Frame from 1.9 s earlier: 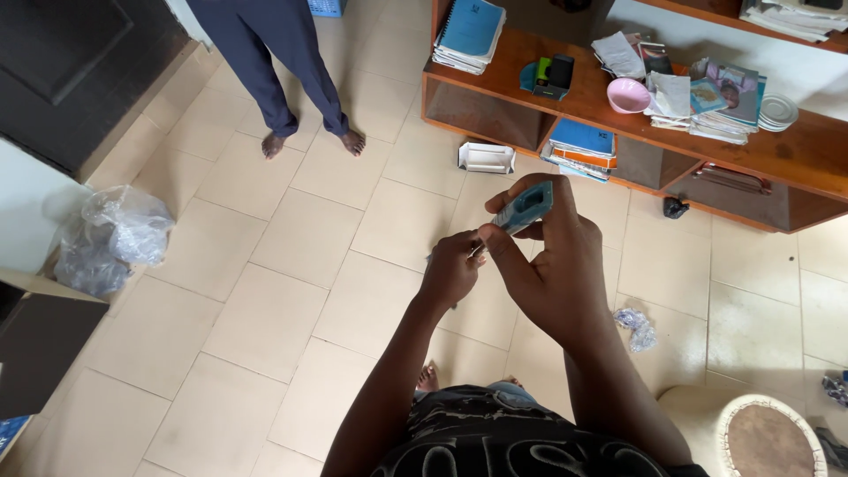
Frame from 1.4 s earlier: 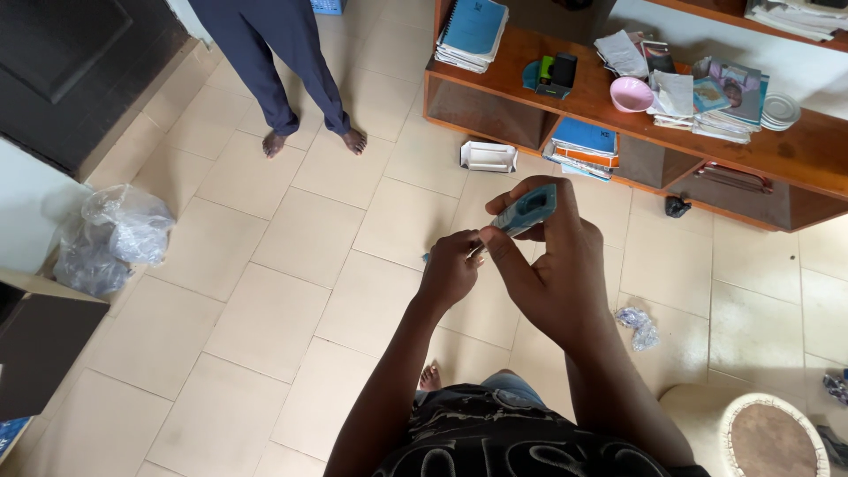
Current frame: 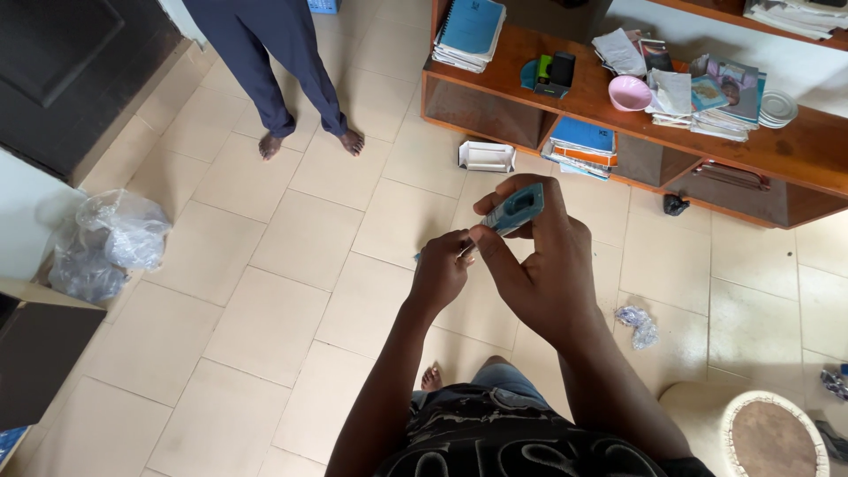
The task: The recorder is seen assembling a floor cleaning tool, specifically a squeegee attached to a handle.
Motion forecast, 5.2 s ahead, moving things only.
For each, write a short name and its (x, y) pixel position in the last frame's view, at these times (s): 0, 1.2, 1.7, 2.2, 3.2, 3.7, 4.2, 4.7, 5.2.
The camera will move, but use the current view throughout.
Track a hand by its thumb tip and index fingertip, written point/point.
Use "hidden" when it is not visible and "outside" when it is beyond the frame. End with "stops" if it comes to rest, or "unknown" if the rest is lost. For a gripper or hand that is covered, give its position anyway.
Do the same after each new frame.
teal broom with metal handle: (466, 246) (501, 190) (556, 172) (619, 173) (628, 145) (634, 142) (641, 153) (596, 73) (521, 65)
left hand: (471, 252)/(473, 248) (484, 210)/(482, 202) (532, 198)/(530, 193) (597, 196)/(596, 192) (581, 174)/(579, 170) (595, 171)/(591, 169) (620, 166)/(617, 166) (570, 121)/(566, 117) (501, 105)/(502, 100)
right hand: (477, 230)/(501, 195) (558, 131)/(578, 121) (624, 105)/(644, 94) (667, 101)/(698, 87) (734, 82)/(766, 67) (722, 74)/(749, 61) (696, 39)/(735, 15) outside outside

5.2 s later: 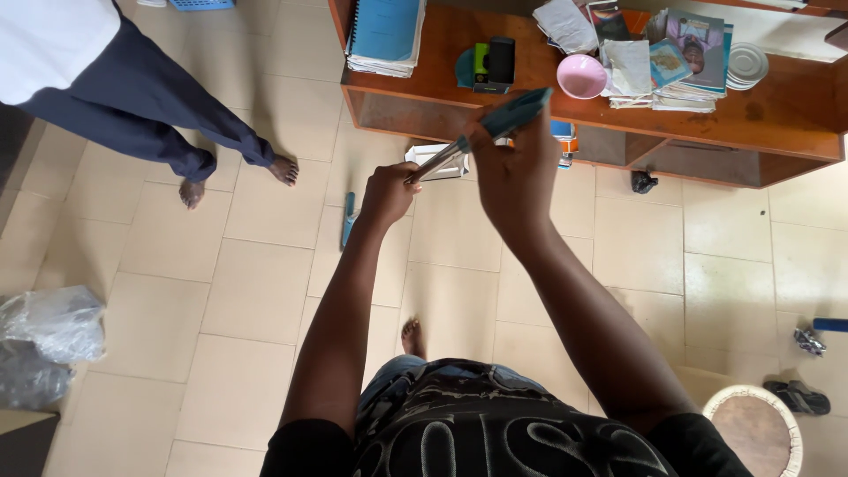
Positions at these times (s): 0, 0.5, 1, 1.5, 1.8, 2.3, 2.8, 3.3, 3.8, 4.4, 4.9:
teal broom with metal handle: (423, 171) (455, 169) (462, 214) (433, 137) (418, 119) (478, 101) (533, 116) (578, 98) (524, 61) (440, 40) (472, 28)
open white cardboard box: (436, 160) (436, 160) (436, 160) (436, 160) (436, 160) (436, 160) (474, 149) (582, 118) (591, 177) stops
left hand: (419, 185)/(419, 177) (468, 185)/(465, 178) (484, 190)/(479, 190) (442, 168)/(443, 153) (420, 143)/(422, 129) (474, 135)/(477, 120) (539, 146)/(543, 132) (564, 147)/(563, 141) (502, 107)/(503, 99) (426, 77)/(430, 72) (464, 75)/(473, 62)
right hand: (476, 127)/(496, 110) (456, 105)/(482, 87) (427, 108)/(455, 84) (473, 48)/(499, 37) (466, 52)/(488, 33) (511, 12)/outside (560, 11)/outside outside outside outside outside

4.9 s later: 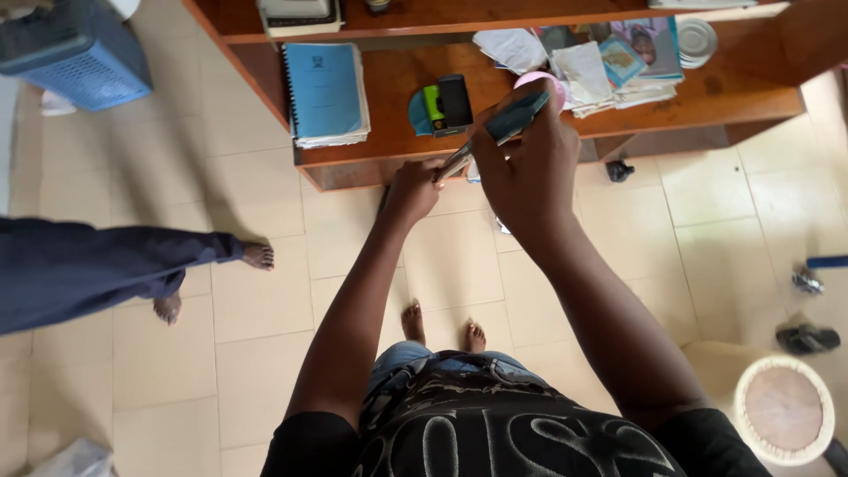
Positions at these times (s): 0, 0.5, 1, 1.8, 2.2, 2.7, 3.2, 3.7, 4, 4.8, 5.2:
teal broom with metal handle: (448, 168) (497, 167) (501, 169) (538, 191) (569, 204) (636, 216) (696, 207) (723, 205) (690, 195) (733, 138) (758, 133)
open white cardboard box: (501, 223) (501, 223) (501, 223) (501, 223) (501, 223) (501, 223) (501, 223) (501, 223) (501, 223) (715, 103) (775, 91)
left hand: (440, 181)/(446, 166) (499, 185)/(501, 168) (529, 175)/(536, 158) (513, 213)/(513, 204) (536, 223)/(546, 212) (606, 240)/(606, 229) (647, 229)/(655, 224) (663, 234)/(672, 222) (628, 222)/(635, 210) (675, 173)/(674, 168) (701, 170)/(717, 163)
right hand: (480, 125)/(505, 109) (506, 123)/(534, 93) (492, 172)/(512, 144) (663, 136)/(703, 117) (671, 166)/(703, 157) (711, 186)/(748, 167) (737, 189)/(782, 170) outside outside outside (836, 78)/outside

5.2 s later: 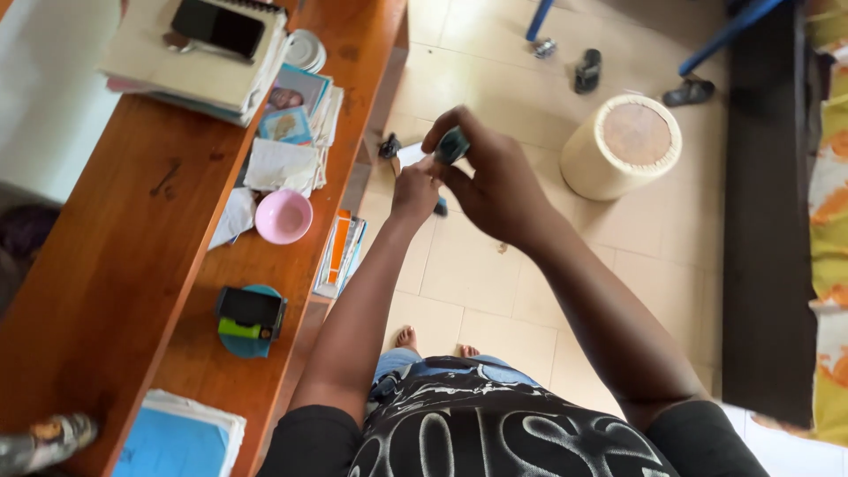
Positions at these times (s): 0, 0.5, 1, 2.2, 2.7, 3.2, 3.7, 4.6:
teal broom with metal handle: (439, 166) (479, 151) (541, 224) (622, 219) (699, 242) (712, 281) (709, 239) (778, 230)
open white cardboard box: (409, 156) (451, 135) stops
crumpled bluish-white paper: (516, 205) (516, 205) (516, 205) (516, 205) (516, 205) (516, 205) (516, 205) (684, 196)
left hand: (440, 177)/(440, 162) (489, 173)/(481, 160) (545, 255)/(530, 235) (592, 226)/(585, 216) (648, 255)/(672, 231) (661, 300)/(651, 288) (657, 249)/(654, 237) (705, 244)/(708, 230)
right hand: (434, 166)/(437, 142) (494, 119)/(519, 82) (639, 126)/(682, 89) (694, 225)/(748, 214) outside outside outside outside

